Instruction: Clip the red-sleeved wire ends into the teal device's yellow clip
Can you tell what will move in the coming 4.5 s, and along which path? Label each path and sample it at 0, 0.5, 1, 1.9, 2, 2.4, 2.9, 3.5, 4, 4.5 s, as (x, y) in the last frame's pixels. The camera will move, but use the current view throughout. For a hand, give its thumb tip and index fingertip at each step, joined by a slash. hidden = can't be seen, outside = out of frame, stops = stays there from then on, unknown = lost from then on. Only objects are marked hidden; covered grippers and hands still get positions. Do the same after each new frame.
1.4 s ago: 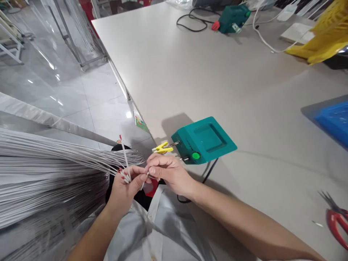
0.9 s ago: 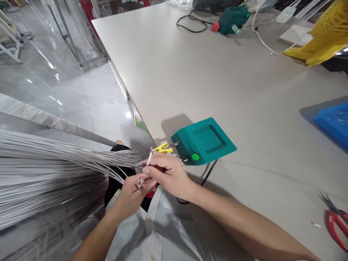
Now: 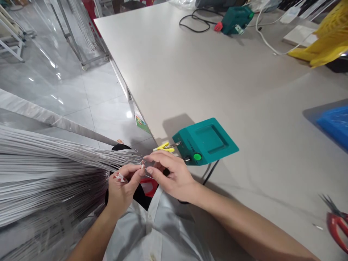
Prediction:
bunch of white wires with red-sleeved ends: (122, 178) (130, 181) (125, 175) (129, 175) (129, 175) (127, 179) (128, 180) (127, 171) (135, 163) (142, 161)
left hand: (142, 169)/(143, 168) (150, 179)/(150, 185) (144, 169)/(143, 170) (147, 175)/(147, 175) (147, 174)/(146, 174) (146, 174)/(147, 175) (145, 172)/(147, 173) (144, 166)/(143, 167) (154, 158)/(149, 146) (159, 158)/(151, 146)
right hand: (149, 169)/(144, 164) (154, 176)/(150, 183) (157, 163)/(150, 158) (145, 172)/(144, 173) (147, 169)/(145, 173) (148, 171)/(151, 172) (149, 170)/(146, 167) (161, 162)/(158, 156) (173, 146)/(171, 147) (172, 147)/(171, 146)

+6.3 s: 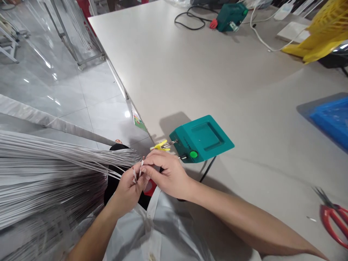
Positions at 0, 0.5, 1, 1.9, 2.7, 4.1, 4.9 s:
bunch of white wires with red-sleeved ends: (135, 174) (128, 175) (127, 176) (122, 179) (126, 176) (132, 179) (137, 164)
left hand: (151, 173)/(152, 178) (144, 166)/(147, 158) (144, 169)/(144, 167) (144, 175)/(144, 178) (146, 171)/(146, 170) (146, 170)/(147, 173) (152, 156)/(147, 146)
right hand: (143, 166)/(141, 171) (147, 166)/(142, 170) (148, 164)/(145, 167) (146, 175)/(143, 179) (145, 165)/(144, 169) (152, 169)/(153, 171) (169, 143)/(169, 150)

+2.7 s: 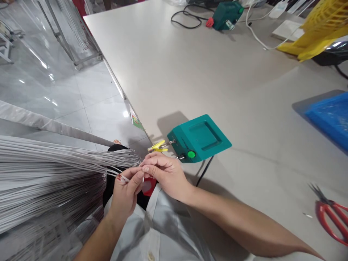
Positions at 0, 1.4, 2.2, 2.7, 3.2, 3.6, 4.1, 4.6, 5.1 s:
bunch of white wires with red-sleeved ends: (124, 178) (130, 180) (135, 165) (136, 165) (131, 168) (123, 174) (119, 181) (108, 175) (128, 157)
left hand: (143, 172)/(144, 171) (144, 171)/(145, 174) (150, 157)/(145, 146) (151, 157)/(145, 145) (146, 160)/(141, 147) (139, 165)/(139, 165) (138, 172)/(140, 173) (125, 164)/(127, 157) (135, 161)/(136, 158)
right hand: (143, 167)/(142, 171) (149, 170)/(151, 172) (167, 143)/(167, 151) (164, 148)/(161, 145) (159, 157)/(158, 140) (148, 165)/(142, 158) (140, 163)/(141, 172) (137, 172)/(134, 174) (130, 176)/(140, 187)

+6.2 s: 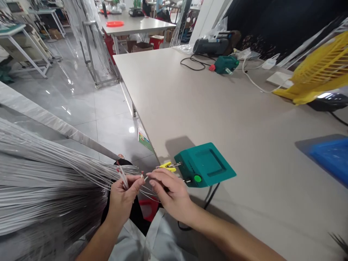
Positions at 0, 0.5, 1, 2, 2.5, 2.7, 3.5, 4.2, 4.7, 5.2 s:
bunch of white wires with red-sleeved ends: (125, 181) (132, 183) (134, 189) (136, 192) (132, 191) (136, 194) (141, 177) (145, 179) (137, 180) (130, 185)
left hand: (142, 180)/(142, 178) (146, 184)/(146, 189) (148, 193)/(146, 203) (151, 186)/(152, 186) (147, 184)/(148, 184) (153, 188)/(152, 190) (154, 173)/(152, 164) (159, 173)/(154, 163) (149, 176)/(146, 170) (147, 182)/(147, 188)
right hand: (153, 182)/(146, 177) (153, 179)/(151, 188) (152, 192)/(149, 196) (152, 186)/(154, 188) (158, 183)/(158, 184) (155, 184)/(153, 190) (174, 165)/(173, 166) (171, 171)/(168, 158) (163, 178)/(162, 162) (149, 184)/(144, 182)

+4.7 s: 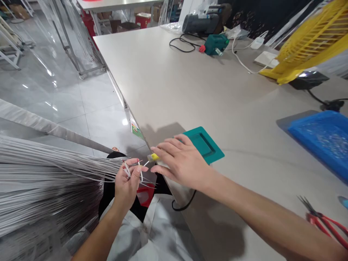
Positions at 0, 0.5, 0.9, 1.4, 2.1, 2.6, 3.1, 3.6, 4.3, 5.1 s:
bunch of white wires with red-sleeved ends: (128, 171) (120, 177) (124, 180) (136, 184) (123, 184) (125, 181) (125, 183) (122, 181) (128, 186) (125, 186)
left hand: (140, 166)/(137, 161) (137, 173)/(139, 178) (139, 177)/(143, 181) (148, 180)/(151, 190) (137, 174)/(140, 173) (139, 176)/(142, 176) (137, 179)/(141, 183) (138, 176)/(141, 182) (142, 177)/(145, 179) (142, 178)/(144, 178)
right hand: (154, 167)/(153, 151) (139, 174)/(134, 172) (151, 166)/(147, 170) (138, 179)/(135, 182) (140, 177)/(139, 185) (142, 170)/(144, 176) (144, 180)/(137, 176) (138, 173)/(138, 181) (144, 176)/(144, 177) (142, 172)/(140, 180)

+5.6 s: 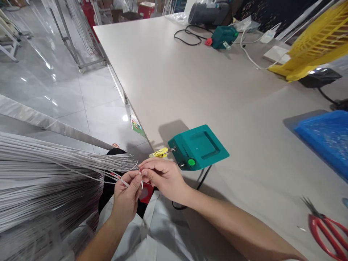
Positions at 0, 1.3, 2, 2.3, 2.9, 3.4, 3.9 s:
bunch of white wires with red-sleeved ends: (125, 182) (136, 184) (130, 175) (134, 170) (139, 166) (127, 171) (120, 181)
left hand: (141, 176)/(142, 177) (150, 175)/(150, 168) (147, 168)/(141, 159) (149, 163)/(143, 155) (152, 160)/(147, 152) (141, 165)/(137, 160) (139, 175)/(139, 181)
right hand: (145, 170)/(141, 175) (155, 171)/(158, 182) (162, 160)/(158, 153) (168, 150)/(162, 147) (165, 156)/(163, 149) (157, 166)/(154, 145) (138, 178)/(135, 177)

